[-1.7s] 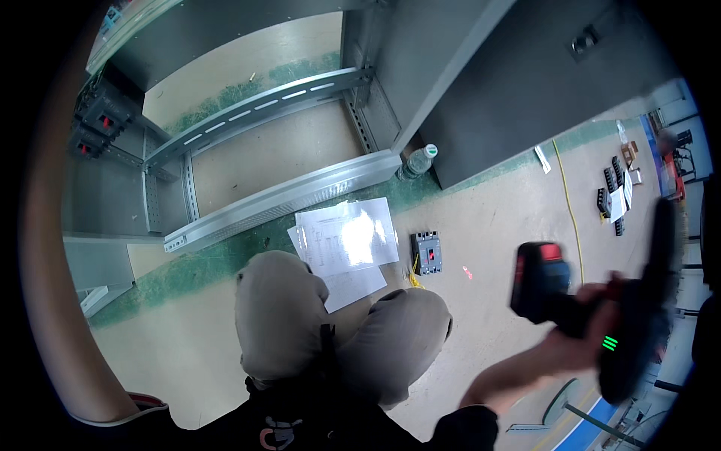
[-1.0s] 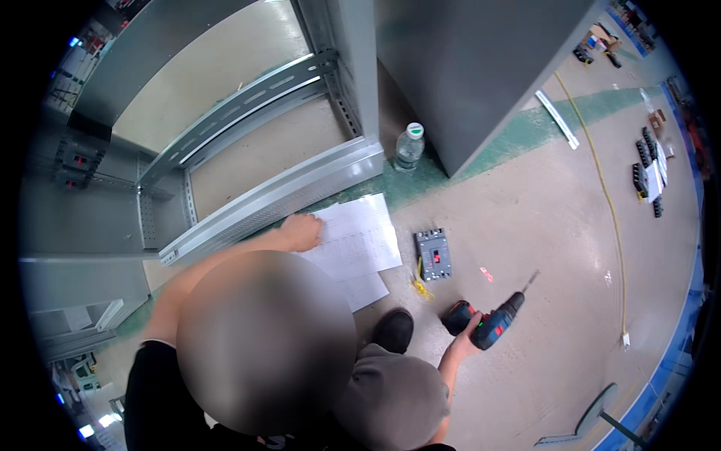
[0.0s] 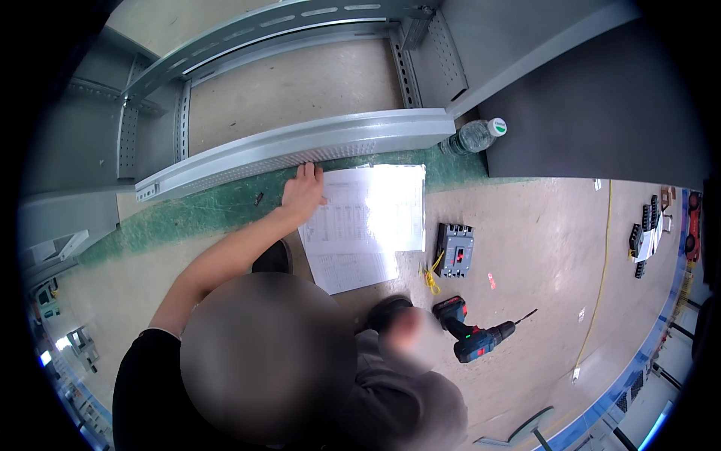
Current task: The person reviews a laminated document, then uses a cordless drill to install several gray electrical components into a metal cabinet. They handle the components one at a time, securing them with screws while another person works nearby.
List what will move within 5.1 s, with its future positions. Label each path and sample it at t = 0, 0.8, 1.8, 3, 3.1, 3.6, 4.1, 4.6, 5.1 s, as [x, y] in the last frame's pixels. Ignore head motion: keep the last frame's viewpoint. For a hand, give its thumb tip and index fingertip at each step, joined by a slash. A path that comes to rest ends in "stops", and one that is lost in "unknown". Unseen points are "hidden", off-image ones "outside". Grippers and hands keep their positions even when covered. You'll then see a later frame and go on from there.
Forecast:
blue and black cordless drill: [473, 337] [473, 337] [473, 337] [477, 336] [480, 328] [527, 390] outside [89, 408] hidden
laminated printed sheet: [366, 210] [453, 28] [505, 21] [505, 21] [505, 21] [505, 21] hidden hidden hidden
white printed document: [354, 268] [354, 268] [354, 268] [390, 195] [373, 191] [211, 440] outside outside hidden
gray circuit breaker with yellow wires: [455, 250] [455, 250] [455, 250] [401, 239] [400, 237] [240, 436] outside outside [128, 422]
left hand: [324, 195]/[318, 171] [344, 135]/[344, 147] [316, 203]/[302, 180] [367, 233]/[358, 226] [346, 251]/[333, 241] outside outside outside [103, 431]/[115, 437]
right hand: [399, 321]/[410, 312] [406, 304]/[411, 298] [436, 284]/[462, 277] [498, 332]/[501, 339] [485, 325]/[483, 331] [518, 417]/[539, 394] outside [95, 423]/[87, 400] unknown

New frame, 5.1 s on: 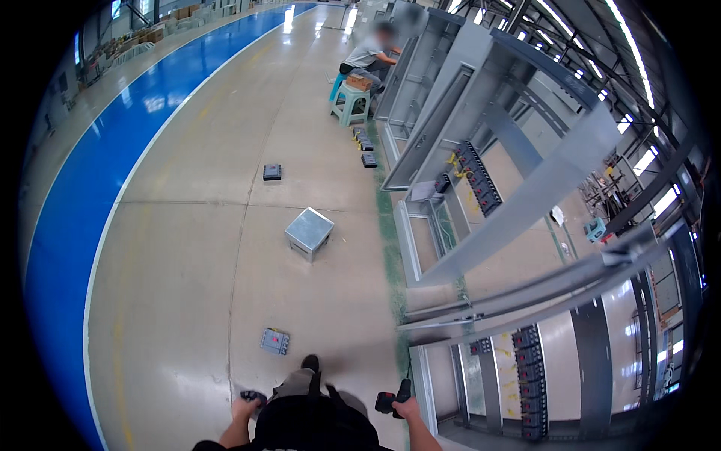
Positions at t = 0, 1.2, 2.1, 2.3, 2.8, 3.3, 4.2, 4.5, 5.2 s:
blue and black cordless drill: [398, 398] [414, 229] [407, 191] [407, 193] [392, 174] [385, 156] [378, 170] hidden hidden
white printed document: hidden [293, 219] [345, 136] [341, 142] [319, 141] [325, 117] [373, 131] stops
gray circuit breaker with yellow wires: [255, 399] [295, 237] [326, 154] [316, 155] [300, 149] [322, 126] [359, 136] [365, 142] [373, 133]
left hand: [259, 402]/[247, 403] [311, 208]/[296, 214] [334, 120]/[329, 130] [323, 126]/[322, 135] [305, 122]/[304, 131] [327, 104]/[324, 109] [365, 115]/[362, 119] [369, 120]/[364, 124] [369, 122]/[367, 126]
right hand: [393, 406]/[407, 402] [411, 229]/[419, 235] [404, 189]/[410, 192] [404, 192]/[411, 195] [390, 173]/[400, 179] [379, 155]/[388, 163] [371, 171]/[377, 177] [359, 180]/[363, 185] [364, 176]/[368, 180]

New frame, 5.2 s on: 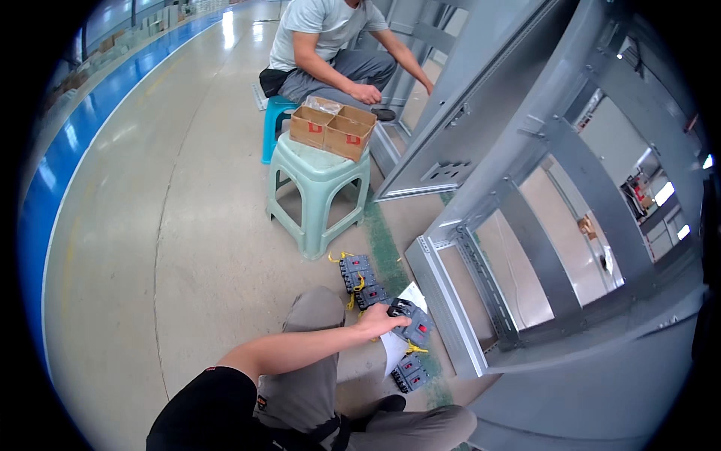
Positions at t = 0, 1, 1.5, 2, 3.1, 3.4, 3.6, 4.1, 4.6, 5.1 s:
white printed document: [400, 333] [393, 278] [379, 294] [375, 286] [384, 297] [383, 294] [398, 310] [389, 311] [360, 370] [390, 362]
gray circuit breaker with yellow wires: [411, 322] [411, 277] [383, 268] [386, 270] [399, 284] [395, 284] [403, 287] [396, 288] [382, 394] [368, 384]
left hand: [406, 320]/[395, 318] [404, 275]/[395, 278] [374, 263]/[371, 269] [375, 267]/[372, 273] [393, 282]/[389, 286] [391, 281]/[388, 285] [395, 284]/[390, 285] [392, 288]/[389, 283] [381, 392]/[379, 381] [390, 372]/[376, 366]
right hand: [412, 438]/[420, 440] [496, 412]/[495, 410] [473, 393]/[476, 389] [476, 393]/[478, 388] [484, 398]/[480, 397] [483, 397]/[480, 394] [484, 399]/[480, 397] [478, 395]/[476, 394] [395, 409]/[396, 386] [368, 398]/[365, 383]

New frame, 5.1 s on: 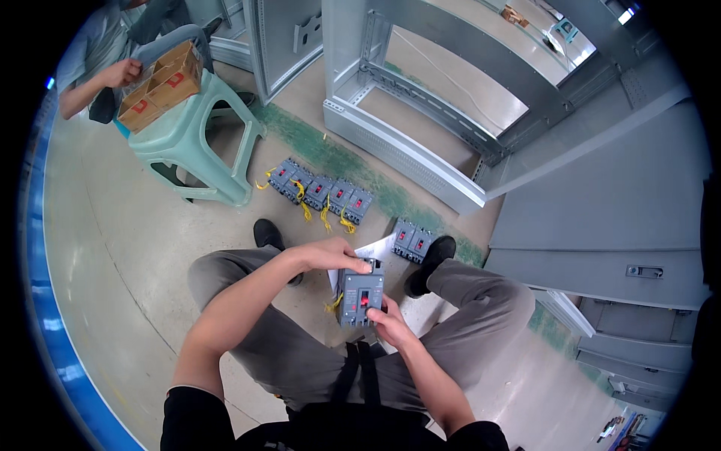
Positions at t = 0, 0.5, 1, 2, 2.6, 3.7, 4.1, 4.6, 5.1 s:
white printed document: [366, 257] [392, 206] [332, 90] [338, 61] [388, 111] [308, 73] [303, 87] [348, 110] [383, 140]
gray circuit breaker with yellow wires: [360, 294] [372, 267] [300, 139] [331, 107] [362, 156] [382, 221] [384, 213] stops
small square metal stool: [409, 328] [409, 328] [356, 351] hidden hidden [351, 279] stops
left hand: [369, 271]/[357, 268] [376, 234]/[373, 241] [247, 128]/[274, 130] [329, 77]/[327, 94] [366, 123]/[356, 140] [290, 94]/[301, 87] [291, 97]/[300, 90] [321, 110]/[330, 101] [355, 135]/[368, 131]
right hand: [369, 311]/[361, 291] [382, 281]/[367, 268] [341, 364]/[345, 363] [356, 213]/[355, 218] [364, 174]/[351, 173] [380, 231]/[383, 236] [381, 219]/[385, 216] [354, 184]/[342, 191] [411, 181]/[405, 173]

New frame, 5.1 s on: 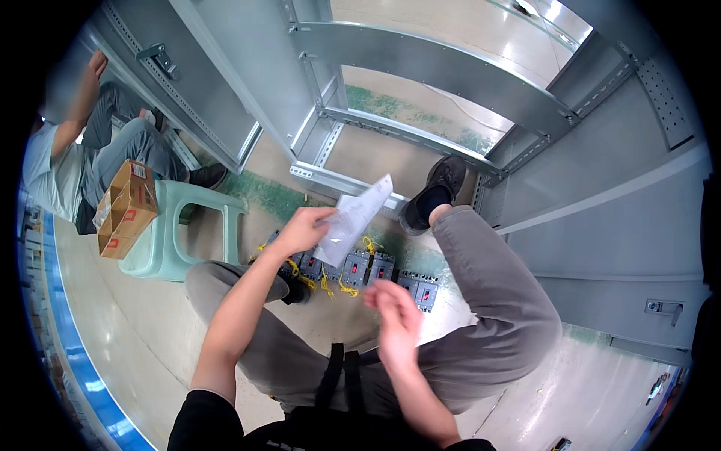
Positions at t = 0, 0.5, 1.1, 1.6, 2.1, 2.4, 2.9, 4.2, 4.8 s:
white printed document: [354, 220] [295, 125] [283, 63] [295, 106] stops
small square metal stool: [360, 345] [360, 345] [360, 345] [360, 345] [360, 345] [360, 345] [360, 345] [363, 338] [353, 319]
gray circuit breaker with yellow wires: [279, 249] [279, 249] [279, 249] [279, 249] [279, 239] [280, 234] [284, 235] [320, 232] [320, 232]
left hand: [322, 223]/[336, 211] [249, 161]/[243, 151] [268, 111]/[259, 102] [305, 130]/[306, 131] [286, 216]/[287, 216] [270, 239]/[267, 239] [290, 246]/[276, 242] [408, 361]/[405, 361] [402, 350]/[402, 351]
right hand: [383, 295]/[376, 283] [556, 328]/[548, 312] [556, 350]/[544, 338] [566, 351]/[551, 344] [564, 371]/[557, 352] [574, 356]/[564, 339] [592, 323]/[582, 309] [562, 324]/[551, 316] [403, 116]/[415, 142]

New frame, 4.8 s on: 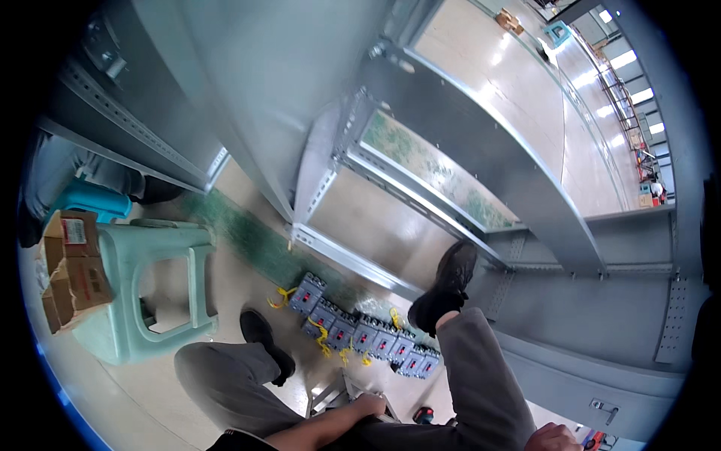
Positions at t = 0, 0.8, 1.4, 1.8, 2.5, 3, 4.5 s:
blue and black cordless drill: [424, 416] [424, 416] [437, 428] [510, 366] [435, 316] [376, 274] [218, 350]
left hand: [379, 411]/[377, 409] [362, 366]/[358, 364] [324, 285]/[320, 279] [379, 280]/[376, 271] [382, 412]/[419, 357] [295, 354]/[291, 314] [219, 342]/[205, 312]
right hand: outside [495, 384]/[498, 379] [439, 423]/[449, 414] [535, 450]/[553, 433] [410, 324]/[402, 331] [317, 288]/[310, 293] [311, 291]/[296, 288]

